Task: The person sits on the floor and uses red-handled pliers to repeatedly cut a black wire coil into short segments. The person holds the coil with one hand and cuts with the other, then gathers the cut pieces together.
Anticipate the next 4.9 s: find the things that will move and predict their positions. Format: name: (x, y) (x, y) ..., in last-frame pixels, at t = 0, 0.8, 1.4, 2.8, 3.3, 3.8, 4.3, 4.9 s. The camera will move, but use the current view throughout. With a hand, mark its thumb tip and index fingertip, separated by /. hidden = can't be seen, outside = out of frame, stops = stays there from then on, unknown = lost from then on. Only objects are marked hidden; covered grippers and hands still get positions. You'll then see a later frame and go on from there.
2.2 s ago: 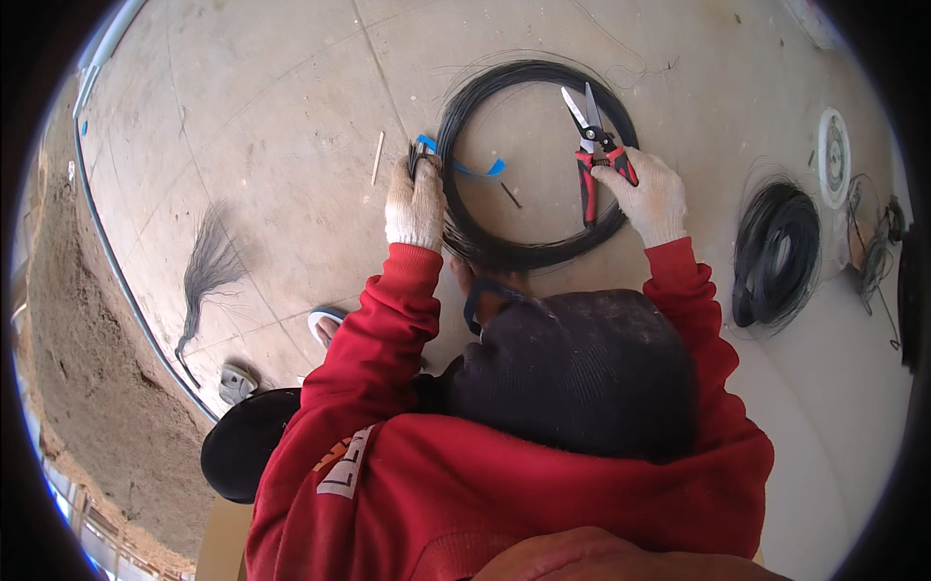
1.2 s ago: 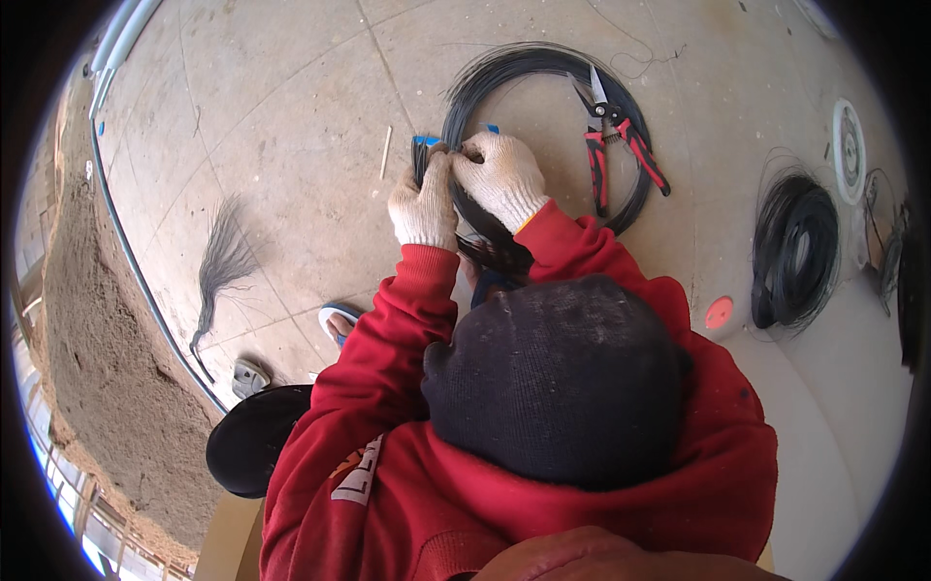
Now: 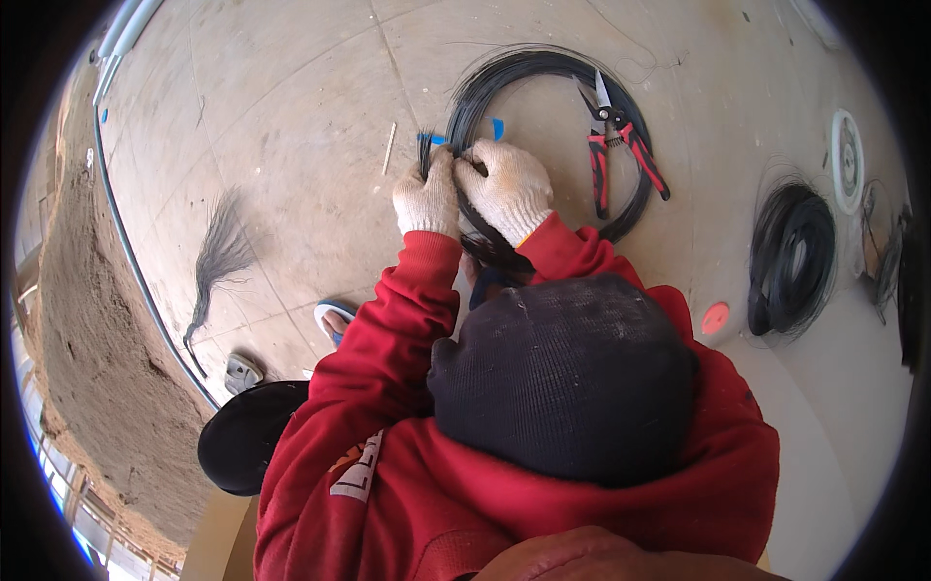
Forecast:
red-handled pliers: (612, 126) (612, 126) (612, 125) (543, 176) (523, 142) (506, 141) stops
left hand: (443, 152)/(449, 164) (445, 148)/(440, 143) (463, 146)/(465, 147) (462, 152)/(463, 153) (471, 148)/(468, 142) (474, 152)/(475, 144) (482, 155)/(483, 155) (472, 148)/(480, 149)
right hand: (457, 165)/(474, 163) (462, 175)/(470, 167) (581, 153)/(601, 125) (595, 211)/(581, 196) (555, 169)/(559, 149) (516, 160)/(552, 159) (517, 162)/(554, 161) (519, 158)/(551, 154)

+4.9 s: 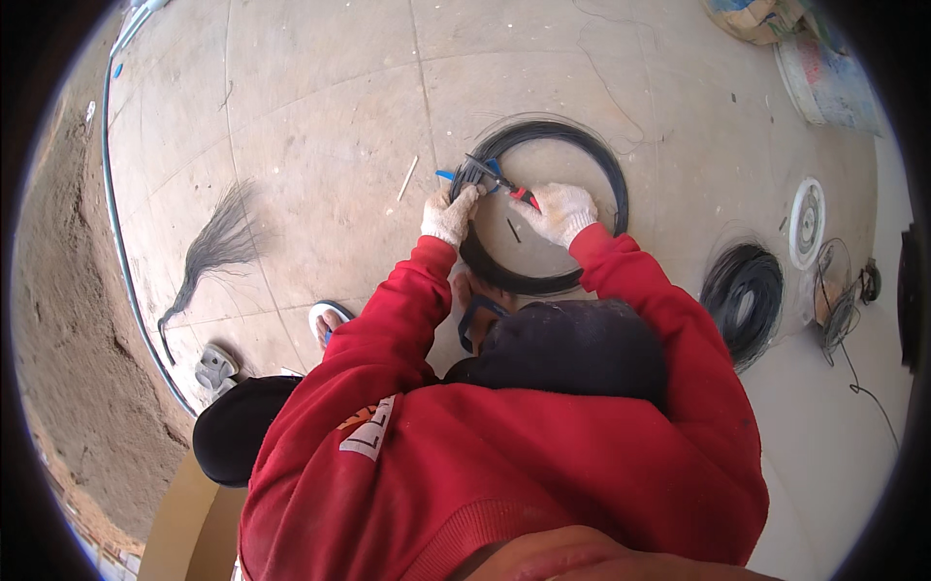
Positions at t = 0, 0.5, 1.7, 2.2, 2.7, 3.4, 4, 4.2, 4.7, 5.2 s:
red-handled pliers: (511, 187) (592, 197) (582, 189) (582, 189) (582, 189) (582, 189) (564, 218) (561, 224) (516, 203) (489, 182)
left hand: (473, 187)/(479, 189) (453, 197)/(455, 200) (460, 202)/(451, 201) (453, 194)/(449, 193) (457, 197)/(460, 196) (468, 196)/(465, 188) (469, 194)/(473, 185) (473, 191)/(479, 186) (476, 195)/(475, 188) (468, 182)/(466, 185)
right hand: (513, 203)/(539, 201) (593, 212)/(614, 227) (472, 200)/(477, 207) (460, 191)/(467, 198) (472, 199)/(480, 198) (555, 176)/(570, 164) (576, 250)/(585, 238) (569, 250)/(573, 242) (536, 230)/(541, 229) (501, 204)/(520, 200)

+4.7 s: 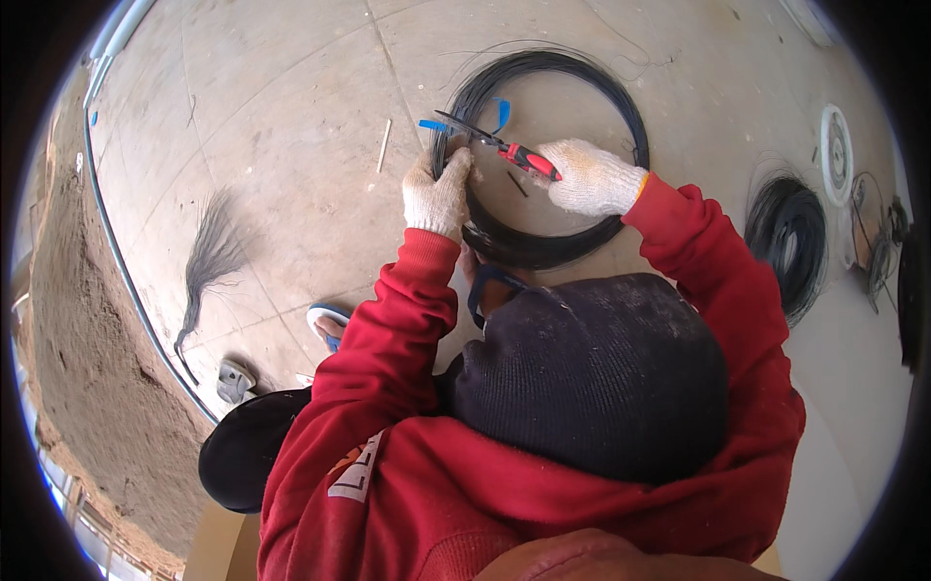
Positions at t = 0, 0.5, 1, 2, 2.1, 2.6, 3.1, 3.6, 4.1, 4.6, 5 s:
red-handled pliers: (512, 151) (478, 133) (490, 143) (585, 114) (585, 114) (585, 114) (585, 114) (585, 114) (581, 120) (579, 173) (511, 145)
left hand: (464, 150)/(464, 143) (457, 140)/(457, 144) (461, 150)/(466, 158) (438, 161)/(438, 160) (441, 160)/(442, 157) (440, 154)/(443, 157) (450, 152)/(446, 150) (461, 150)/(458, 148) (456, 141)/(454, 144) (454, 140)/(460, 138) (456, 142)/(454, 136)
right hand: (543, 180)/(550, 179) (496, 156)/(520, 150) (501, 164)/(528, 160) (443, 163)/(473, 161) (445, 167)/(469, 168) (455, 169)/(467, 170) (459, 175)/(473, 174) (475, 181)/(486, 170) (624, 147)/(627, 129) (618, 200)/(610, 186) (558, 168)/(553, 159)

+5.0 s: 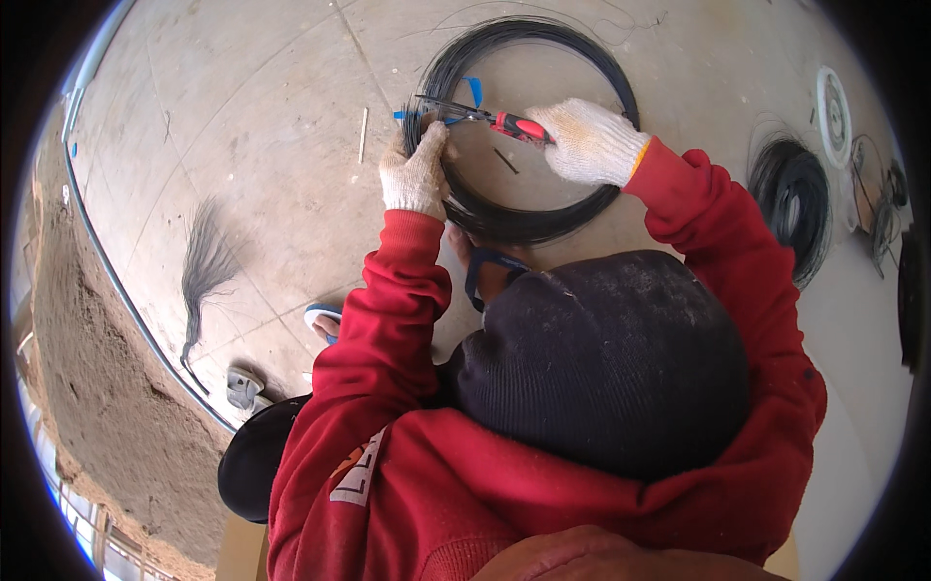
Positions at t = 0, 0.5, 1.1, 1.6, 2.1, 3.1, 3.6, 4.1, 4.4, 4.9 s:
red-handled pliers: (496, 121) (463, 108) (467, 116) (501, 107) (592, 125) (600, 119) (600, 119) (586, 138) (568, 148) (470, 116)
left hand: (438, 124)/(436, 117) (440, 123)/(439, 125) (451, 128)/(451, 132) (429, 127)/(442, 136) (413, 138)/(425, 149) (419, 134)/(429, 139) (431, 131)/(434, 127) (439, 119)/(437, 118) stops
right hand: (548, 141)/(542, 132) (485, 125)/(521, 125) (484, 133)/(524, 135) (517, 128)/(560, 128) (576, 105)/(600, 105) (440, 161)/(455, 157) (515, 122)/(530, 106) (623, 171)/(626, 160) (590, 174)/(610, 176) (502, 139)/(530, 127)

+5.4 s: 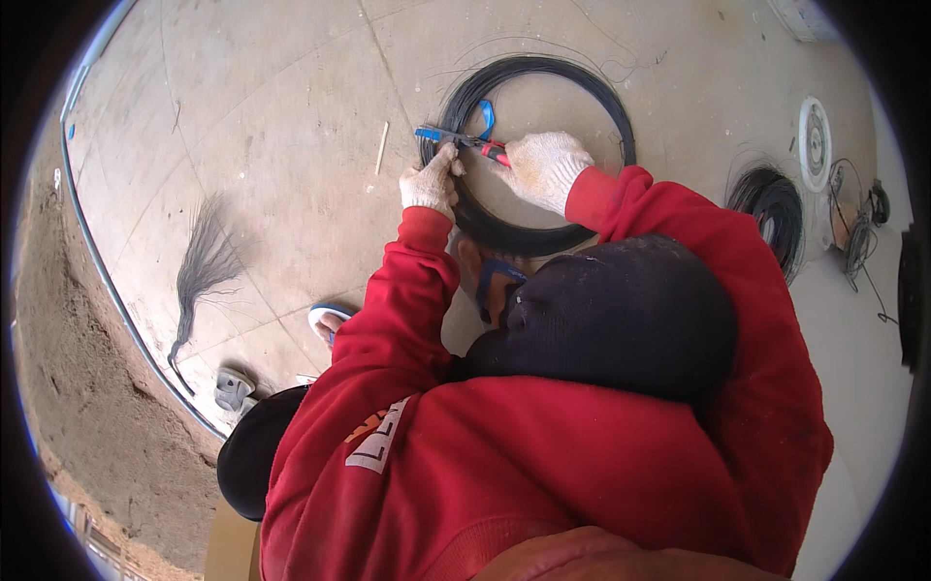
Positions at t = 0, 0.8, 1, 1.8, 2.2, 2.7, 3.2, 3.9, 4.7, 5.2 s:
red-handled pliers: (479, 145) (480, 141) (476, 137) (490, 141) (560, 150) (600, 143) stops
left hand: (450, 145)/(448, 155) (454, 138)/(455, 154) (451, 137)/(453, 156) (462, 134)/(462, 147) (455, 145)/(459, 155) (433, 168)/(434, 173) (442, 155)/(443, 164) (444, 162)/(440, 166) (438, 154)/(445, 162) (455, 152)/(457, 151)
right hand: (497, 164)/(525, 169) (501, 162)/(527, 156) (497, 154)/(524, 147) (487, 124)/(511, 117) (572, 176)/(604, 179) (484, 163)/(503, 157) (453, 178)/(473, 172) (464, 191)/(476, 177) (459, 187)/(470, 180) (467, 194)/(475, 182)

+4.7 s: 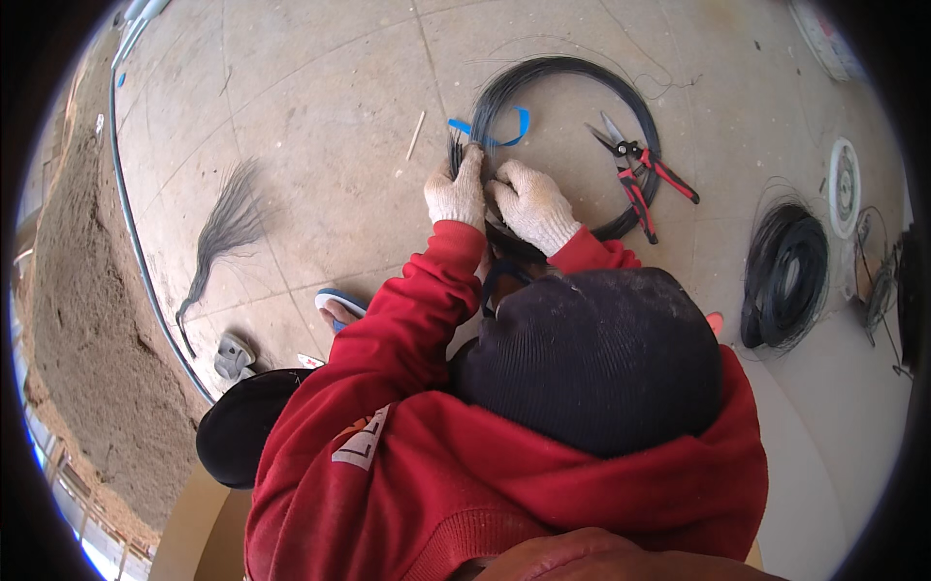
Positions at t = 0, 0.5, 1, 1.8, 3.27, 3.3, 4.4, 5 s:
red-handled pliers: (634, 158) (634, 158) (627, 168) (549, 164) (526, 173) (522, 172) (622, 111) (622, 111)
left hand: (471, 149)/(477, 159) (488, 147)/(490, 149) (484, 147)/(488, 145) (491, 151)/(487, 149) (499, 171)/(496, 166) (498, 171)/(496, 166) (472, 167)/(477, 177) (466, 165)/(468, 178)
right hand: (488, 183)/(500, 180) (494, 190)/(505, 181) (661, 206)/(669, 190) (595, 199)/(592, 192) (542, 193)/(568, 198) (543, 196)/(568, 200) (490, 179)/(507, 178) (484, 175)/(499, 178)

